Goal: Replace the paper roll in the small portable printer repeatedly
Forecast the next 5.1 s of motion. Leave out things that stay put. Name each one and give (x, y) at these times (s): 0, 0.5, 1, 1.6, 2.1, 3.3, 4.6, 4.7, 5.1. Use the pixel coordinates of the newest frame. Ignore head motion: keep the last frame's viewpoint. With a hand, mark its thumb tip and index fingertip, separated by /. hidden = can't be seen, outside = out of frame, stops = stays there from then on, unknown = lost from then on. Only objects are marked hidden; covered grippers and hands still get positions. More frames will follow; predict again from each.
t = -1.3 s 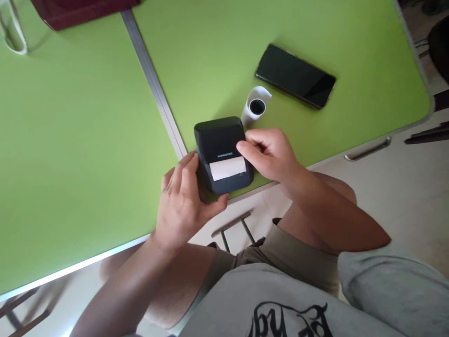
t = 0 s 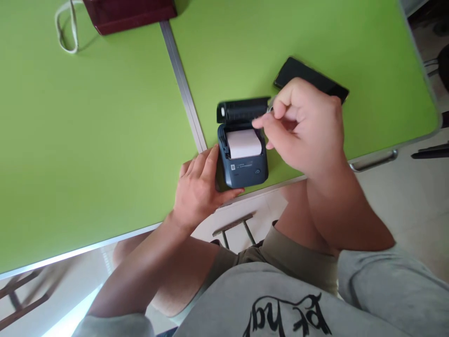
white paper roll with small core: (243, 142) (238, 142) (243, 141) (328, 98) (307, 104) hidden (311, 109) stops
thin paper roll with wide black core: (275, 109) (275, 109) (275, 109) (275, 109) (275, 109) (281, 113) (273, 131) (273, 129) (270, 126)
right hand: (264, 114)/(273, 122) (244, 134)/(249, 139) (249, 144)/(241, 138) (298, 111)/(304, 111) (286, 119)/(299, 96) (274, 126)/(277, 108) (266, 145)/(275, 111) (265, 144)/(277, 113) (265, 138)/(265, 121)

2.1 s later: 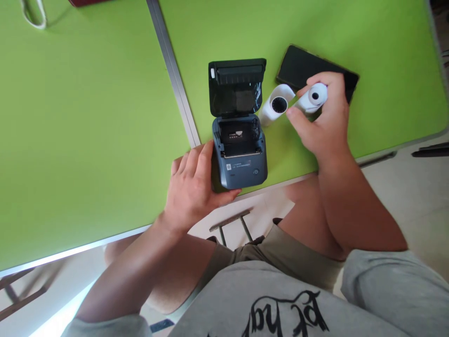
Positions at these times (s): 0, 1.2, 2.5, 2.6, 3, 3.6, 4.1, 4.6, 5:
thin paper roll with wide black core: (276, 105) (286, 107) (275, 127) (275, 125) (271, 122) (269, 122) (280, 124) (293, 131) (264, 126)
right hand: (289, 114)/(304, 88) (277, 122)/(280, 100) (266, 143)/(278, 104) (265, 141)/(280, 107) (265, 135)/(266, 115) (267, 135)/(268, 116) (267, 134)/(278, 115) (267, 136)/(291, 109) (258, 135)/(253, 113)

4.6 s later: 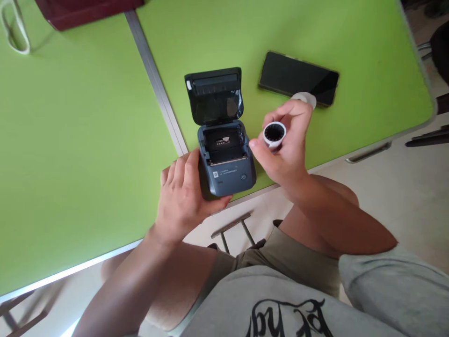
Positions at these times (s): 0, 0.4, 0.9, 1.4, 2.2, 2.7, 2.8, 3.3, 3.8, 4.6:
dark portable printer with hinged lid: (224, 145) (223, 147) (224, 148) (224, 146) (226, 156) (227, 157) (227, 158) (225, 155) (227, 157) (224, 148)
thin paper roll with wide black core: (274, 136) (241, 134) (224, 149) (229, 157) (233, 171) stops
left hand: (231, 192)/(203, 148) (232, 192)/(203, 150) (231, 194)/(201, 147) (229, 192)/(224, 166) (226, 193)/(215, 153) (232, 195)/(202, 146) (232, 194)/(202, 147) (233, 194)/(206, 145) (236, 194)/(206, 151) (237, 196)/(201, 146)
right hand: (250, 142)/(271, 114) (240, 143)/(229, 123) (235, 145)/(235, 152) (240, 138)/(252, 78) (227, 156)/(215, 118) (225, 147)/(216, 126) (225, 146)/(217, 128) (237, 126)/(233, 125) (233, 154)/(223, 124) (219, 113)/(233, 111)

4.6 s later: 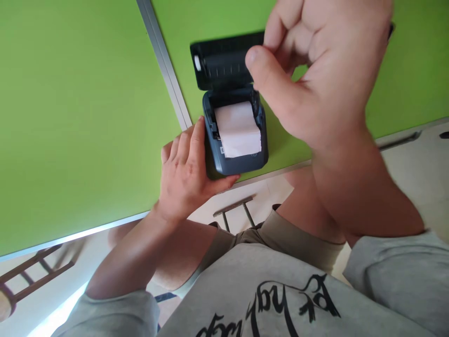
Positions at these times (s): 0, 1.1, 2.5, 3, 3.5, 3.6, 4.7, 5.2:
white paper roll with small core: (329, 69) (329, 69) (329, 69) (332, 70) (255, 87) (239, 93) (231, 128) (238, 130)
thin paper roll with wide black core: (237, 126) (338, 66) (275, 94) stops
left hand: (243, 177)/(207, 116) (243, 176)/(210, 121) (243, 177)/(206, 116) (243, 176)/(206, 116) (243, 177)/(204, 117) (244, 178)/(204, 118) (239, 175)/(233, 136) (234, 169)/(231, 142)
right hand: (233, 60)/(252, 60) outside/(280, 52) (321, 92)/(361, 10) (302, 96)/(335, 41) (244, 103)/(237, 93) (241, 105)/(226, 96) (242, 146)/(254, 153) (296, 68)/outside

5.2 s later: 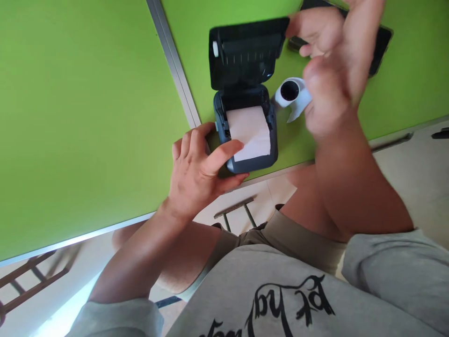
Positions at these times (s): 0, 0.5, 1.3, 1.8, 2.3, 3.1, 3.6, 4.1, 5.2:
dark portable printer with hinged lid: (245, 112) (245, 126) (245, 127) (246, 125) (246, 125) (246, 125) (246, 125) (246, 125) (244, 128)
white paper roll with small core: (248, 128) (252, 143) stops
left hand: (241, 168)/(238, 141) (242, 168)/(239, 134) (245, 165)/(241, 127) (216, 142)/(194, 172) (173, 119)/(176, 165) (193, 122)/(212, 148) unknown
right hand: (314, 66)/outside (310, 45)/(294, 53) (288, 62)/(280, 60) (290, 64)/(279, 63) (298, 57)/(280, 65) (297, 58)/(276, 67) (298, 55)/(277, 66) (297, 57)/(277, 66) (266, 118)/(262, 99)

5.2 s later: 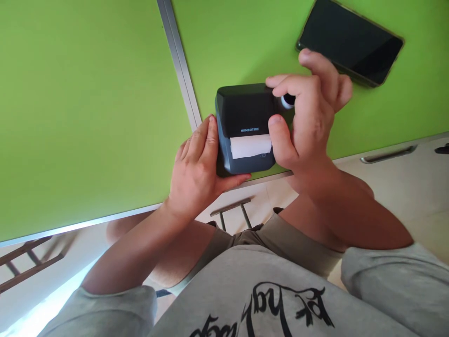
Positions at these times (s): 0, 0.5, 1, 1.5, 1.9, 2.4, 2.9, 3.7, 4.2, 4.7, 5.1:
dark portable printer with hinged lid: (245, 129) (247, 128) (248, 130) (247, 115) (243, 118) (245, 116) (248, 116) stops
white paper roll with small core: (250, 146) (250, 146) (250, 146) (250, 146) (245, 121) (247, 118) hidden (348, 68) stops
thin paper roll with wide black core: (287, 100) (287, 100) (287, 100) (287, 100) (287, 100) (287, 100) (287, 100) (287, 100) (298, 105) (290, 108) (290, 102)
right hand: (268, 122)/(265, 101) (270, 121)/(265, 100) (250, 133)/(256, 103) (272, 65)/(260, 82) (250, 110)/(245, 112) (257, 106)/(242, 100) unknown

